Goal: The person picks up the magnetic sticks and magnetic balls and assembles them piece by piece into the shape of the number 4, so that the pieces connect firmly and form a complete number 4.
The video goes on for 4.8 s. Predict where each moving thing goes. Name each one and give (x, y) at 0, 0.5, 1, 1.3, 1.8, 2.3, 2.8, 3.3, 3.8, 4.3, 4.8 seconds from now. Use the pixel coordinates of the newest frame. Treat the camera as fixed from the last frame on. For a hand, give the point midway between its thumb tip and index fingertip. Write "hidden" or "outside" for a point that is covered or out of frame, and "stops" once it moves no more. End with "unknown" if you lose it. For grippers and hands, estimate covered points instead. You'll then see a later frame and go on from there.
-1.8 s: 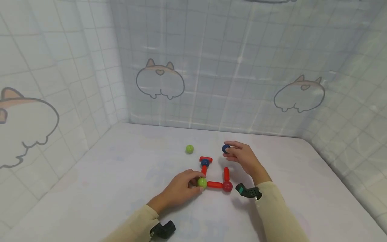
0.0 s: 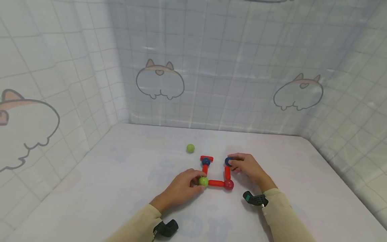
right hand: (224, 161) (223, 162) (223, 161) (222, 162) (223, 162) (226, 157) (223, 154) (211, 155) (205, 158) (205, 160) (210, 155)

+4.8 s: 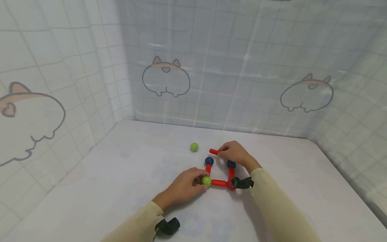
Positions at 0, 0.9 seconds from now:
red magnetic stick: (216, 153) (229, 143)
right hand: (214, 154) (226, 145)

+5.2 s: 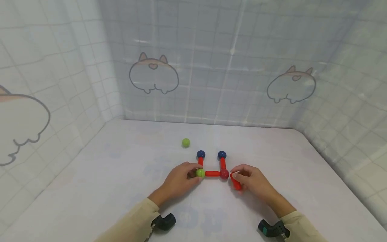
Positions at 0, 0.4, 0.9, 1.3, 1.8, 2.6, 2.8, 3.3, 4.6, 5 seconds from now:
red magnetic stick: (236, 182) (232, 183) (229, 185) stops
right hand: (227, 175) (224, 178) (222, 181) (221, 180) (221, 179) (221, 180) (221, 181) (221, 182) (220, 154) (209, 151)

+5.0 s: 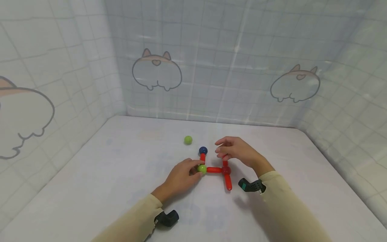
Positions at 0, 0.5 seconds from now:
right hand: (211, 148) (203, 140)

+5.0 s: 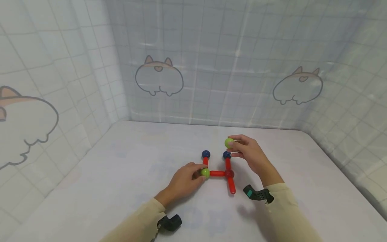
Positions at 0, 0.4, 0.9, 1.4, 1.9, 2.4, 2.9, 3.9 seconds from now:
green magnetic ball: (229, 143) (236, 154) (242, 164) (244, 181) (242, 192) (237, 195) (234, 196) (232, 195)
right hand: (224, 141) (231, 152) (237, 163) (238, 182) (236, 193) (231, 197) (229, 198) (225, 197)

